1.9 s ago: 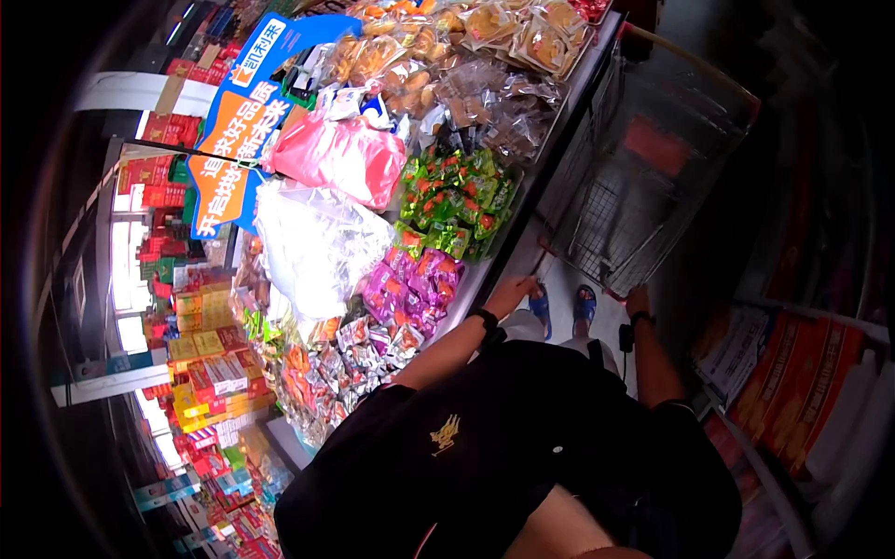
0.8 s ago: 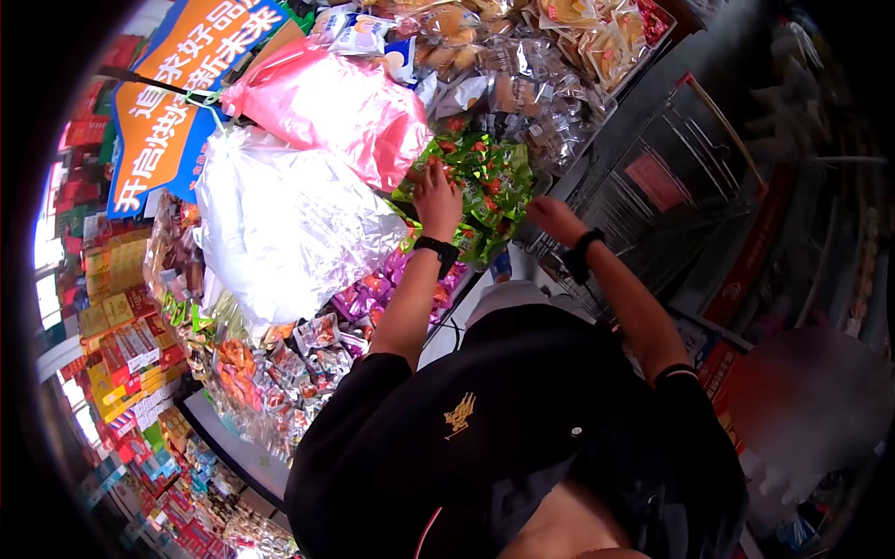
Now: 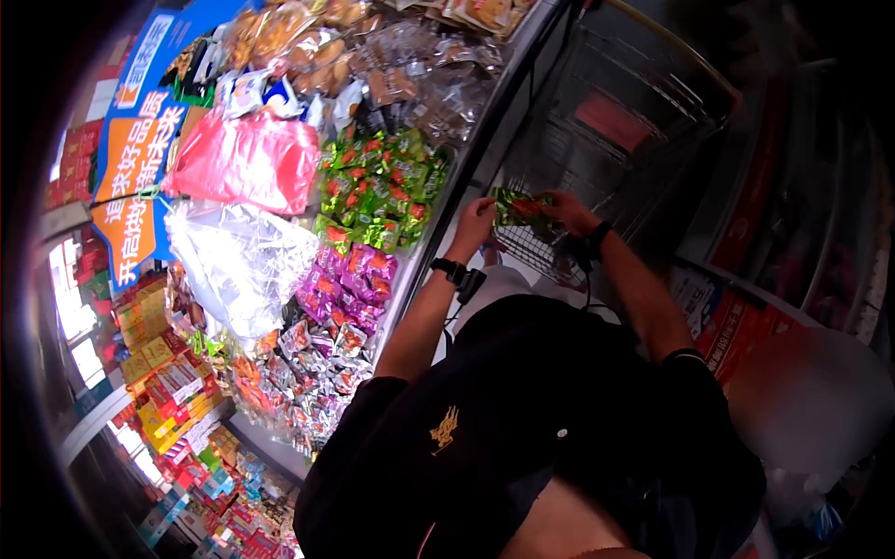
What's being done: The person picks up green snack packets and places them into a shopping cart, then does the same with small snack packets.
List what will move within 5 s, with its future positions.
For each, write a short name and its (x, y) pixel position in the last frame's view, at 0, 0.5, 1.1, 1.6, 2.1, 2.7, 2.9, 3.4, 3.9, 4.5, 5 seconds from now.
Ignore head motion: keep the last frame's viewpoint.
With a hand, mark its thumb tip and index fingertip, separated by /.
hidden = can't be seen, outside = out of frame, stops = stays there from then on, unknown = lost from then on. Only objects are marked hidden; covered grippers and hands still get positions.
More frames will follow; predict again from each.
green snack packet: (523, 208) (553, 235) (556, 225) hidden hidden hidden hidden hidden hidden hidden hidden
green snack packet: hidden hidden hidden hidden (443, 177) (547, 227) (553, 229) (540, 218) stops
green snack packet: hidden hidden hidden hidden hidden hidden hidden hidden hidden (403, 195) (475, 201)
left hand: (494, 207)/(489, 197) (535, 225)/(529, 224) (477, 245)/(481, 241) (376, 212)/(372, 201) (404, 221)/(403, 217) (503, 223)/(508, 221) (521, 230)/(521, 228) (466, 240)/(471, 238) (386, 214)/(389, 210) (399, 229)/(406, 221) (443, 207)/(451, 198)
right hand: (540, 208)/(533, 200) (561, 261)/(558, 247) (564, 217)/(560, 211) (414, 189)/(419, 184) (430, 187)/(430, 190) (563, 235)/(561, 232) (565, 259)/(563, 243) (559, 220)/(559, 228) (445, 186)/(446, 182) (406, 164)/(404, 160) (503, 197)/(500, 193)

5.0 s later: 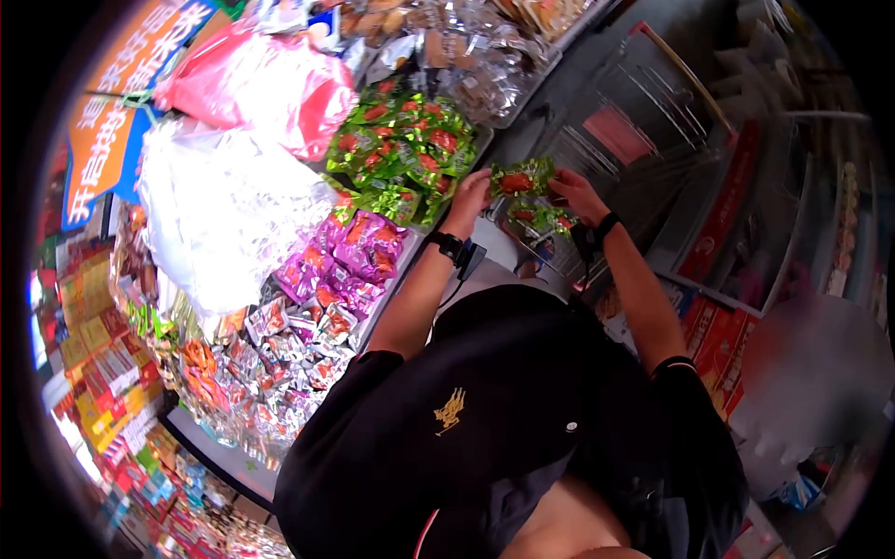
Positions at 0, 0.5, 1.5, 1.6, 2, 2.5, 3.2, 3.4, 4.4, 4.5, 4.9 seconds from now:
green snack packet: (520, 180) (552, 219) hidden hidden hidden hidden hidden hidden hidden hidden hidden
green snack packet: hidden hidden hidden hidden (396, 173) (411, 170) (546, 217) (550, 227) (524, 221) (524, 221) hidden
left hand: (487, 180)/(491, 174) (528, 213)/(525, 209) (390, 184)/(393, 180) (380, 183)/(380, 178) (381, 162)/(357, 150) (400, 192)/(392, 175) (527, 228)/(521, 217) (532, 248)/(531, 236) (403, 170)/(404, 156) (400, 170)/(399, 156) (386, 183)/(374, 163)
right hand: (552, 180)/(547, 176) (563, 243)/(564, 239) (472, 180)/(466, 177) (450, 176)/(444, 173) (395, 164)/(392, 164) (431, 169)/(430, 159) (565, 220)/(564, 213) (568, 250)/(564, 237) (539, 196)/(536, 194) (516, 183)/(512, 179) (437, 179)/(434, 177)

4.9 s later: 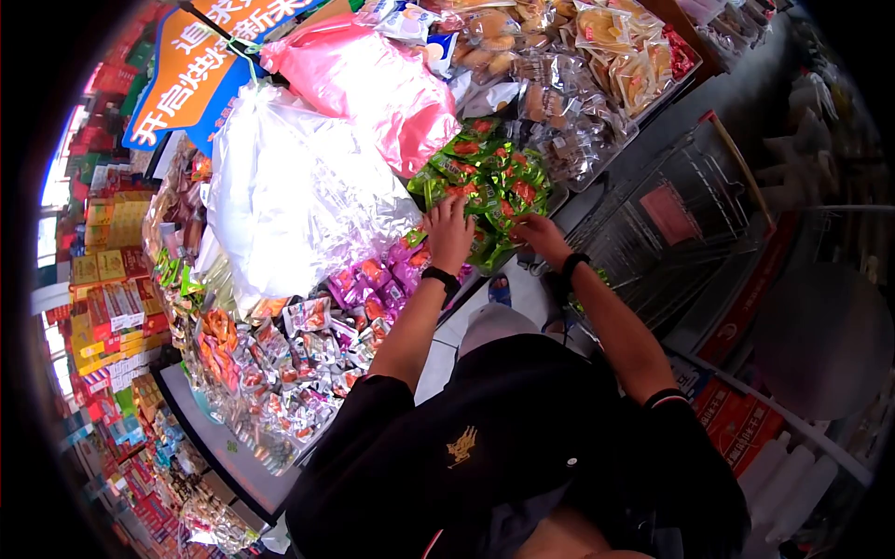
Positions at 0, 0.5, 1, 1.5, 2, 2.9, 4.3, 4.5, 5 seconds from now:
green snack packet: hidden (505, 219) (541, 243) (596, 287) (587, 281) (587, 281) hidden hidden hidden
left hand: (470, 218)/(464, 196) (480, 242)/(483, 226) (523, 258)/(517, 242) (590, 280)/(589, 270) (553, 278)/(555, 278) (669, 331)/(671, 314) (488, 174)/(510, 175) (472, 184)/(500, 182) (495, 206)/(509, 206)
right hand: (518, 227)/(513, 224) (504, 213)/(508, 210) (578, 249)/(575, 239) (612, 313)/(613, 301) (628, 297)/(621, 296) (709, 228)/(701, 215) (557, 304)/(554, 271) (528, 310)/(529, 272) (509, 300)/(505, 285)

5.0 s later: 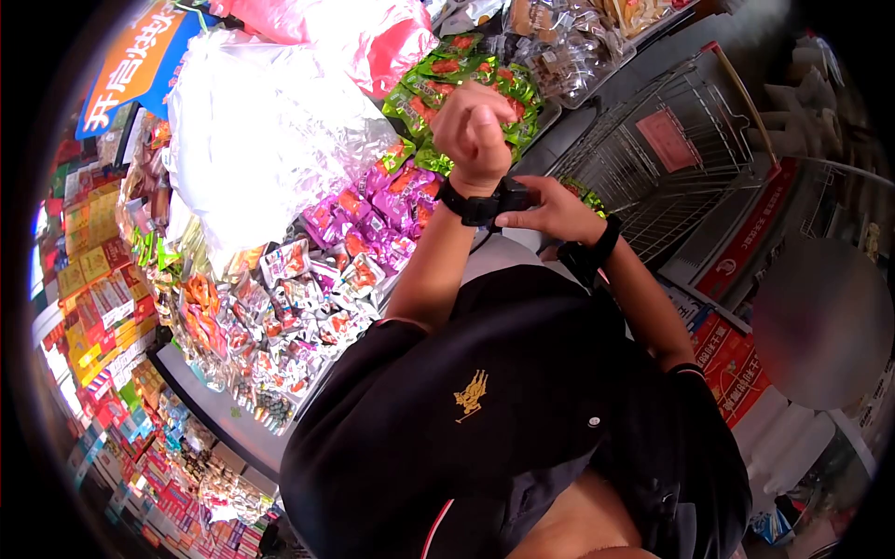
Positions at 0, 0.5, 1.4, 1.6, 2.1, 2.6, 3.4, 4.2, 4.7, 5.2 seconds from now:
green snack packet: hidden hidden (518, 122) (556, 139) (616, 219) (602, 210) hidden hidden hidden hidden
green snack packet: hidden hidden hidden hidden hidden hidden (495, 139) (587, 184) (607, 214) (595, 206)
left hand: (482, 102)/(499, 105) (461, 139)/(461, 137) (501, 154)/(505, 155) (524, 152)/(529, 155) (608, 215)/(605, 210) (585, 192)/(583, 192) (481, 144)/(482, 149) (561, 172)/(558, 167) (591, 190)/(583, 185) (529, 183)/(533, 181)
right hand: (502, 219)/(497, 202) (523, 168)/(519, 165) (532, 126)/(536, 129) (587, 157)/(590, 158) (632, 240)/(633, 241) (637, 221)/(633, 221) (518, 143)/(510, 143) (619, 186)/(615, 179) (627, 234)/(623, 232) (615, 190)/(611, 193)

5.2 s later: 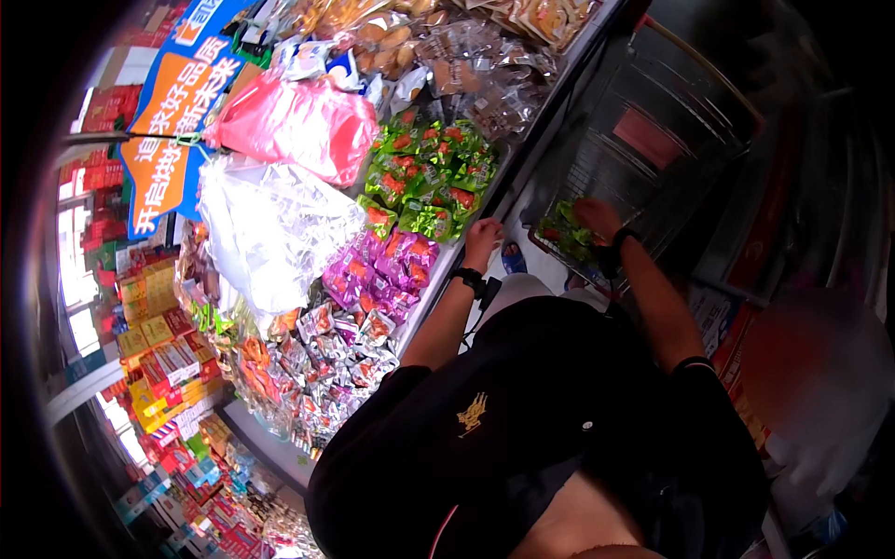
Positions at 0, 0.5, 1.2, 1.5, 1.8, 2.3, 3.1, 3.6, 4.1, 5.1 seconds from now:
green snack packet: hidden (451, 200) (438, 190) (452, 205) (504, 207) (591, 242) (596, 242) hidden hidden hidden
green snack packet: hidden hidden hidden hidden hidden hidden hidden (433, 223) (429, 226) (538, 198)
left hand: (492, 225)/(497, 221) (412, 203)/(411, 203) (442, 203)/(445, 201) (467, 224)/(468, 220) (475, 210)/(479, 203) (567, 233)/(566, 229) (527, 241)/(528, 239) (423, 223)/(417, 215) (414, 224)/(397, 209) (513, 189)/(516, 188)
right hand: (578, 208)/(576, 212) (468, 196)/(469, 198) (461, 197)/(461, 200) (470, 199)/(470, 198) (529, 206)/(528, 203) (618, 248)/(617, 244) (650, 220)/(645, 222) (557, 213)/(558, 212) (453, 236)/(450, 224) (573, 199)/(575, 195)

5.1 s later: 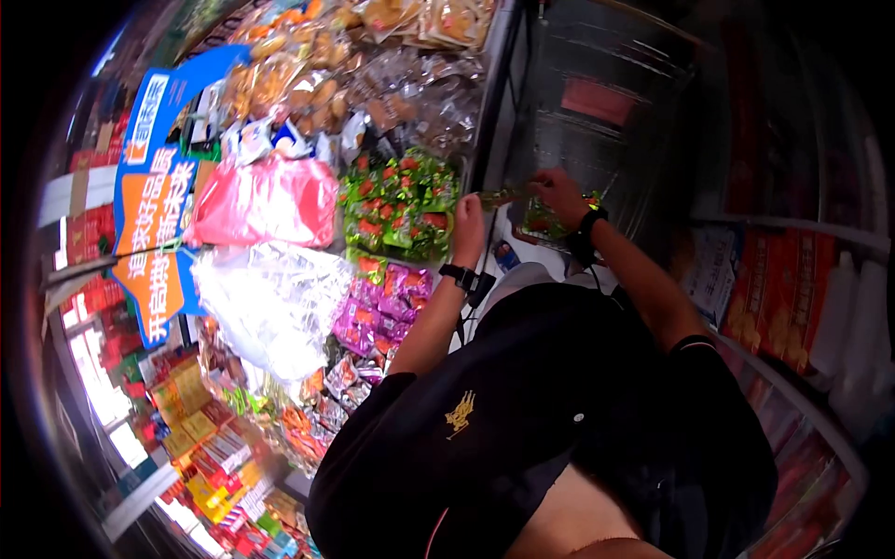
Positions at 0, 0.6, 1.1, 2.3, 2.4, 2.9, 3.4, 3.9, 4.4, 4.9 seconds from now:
green snack packet: (501, 197) (552, 208) hidden hidden hidden hidden hidden hidden hidden hidden
green snack packet: hidden (435, 223) (435, 223) (552, 209) (564, 210) (557, 213) hidden hidden hidden hidden
green snack packet: hidden hidden hidden hidden hidden hidden hidden (440, 214) (493, 220) (565, 226)
left hand: (475, 197)/(478, 195) (503, 210)/(500, 208) (429, 235)/(431, 239) (521, 219)/(521, 216) (534, 218)/(534, 217) (482, 221)/(483, 218) (428, 206)/(419, 203) (451, 227)/(448, 226) (477, 233)/(476, 224) (544, 242)/(543, 224)
right hand: (534, 187)/(536, 182) (568, 198)/(573, 200) (476, 228)/(475, 224) (563, 210)/(561, 201) (575, 212)/(571, 204) (564, 207)/(565, 209) (514, 215)/(515, 215) (463, 217)/(465, 221) (511, 220)/(509, 216) (589, 223)/(586, 220)

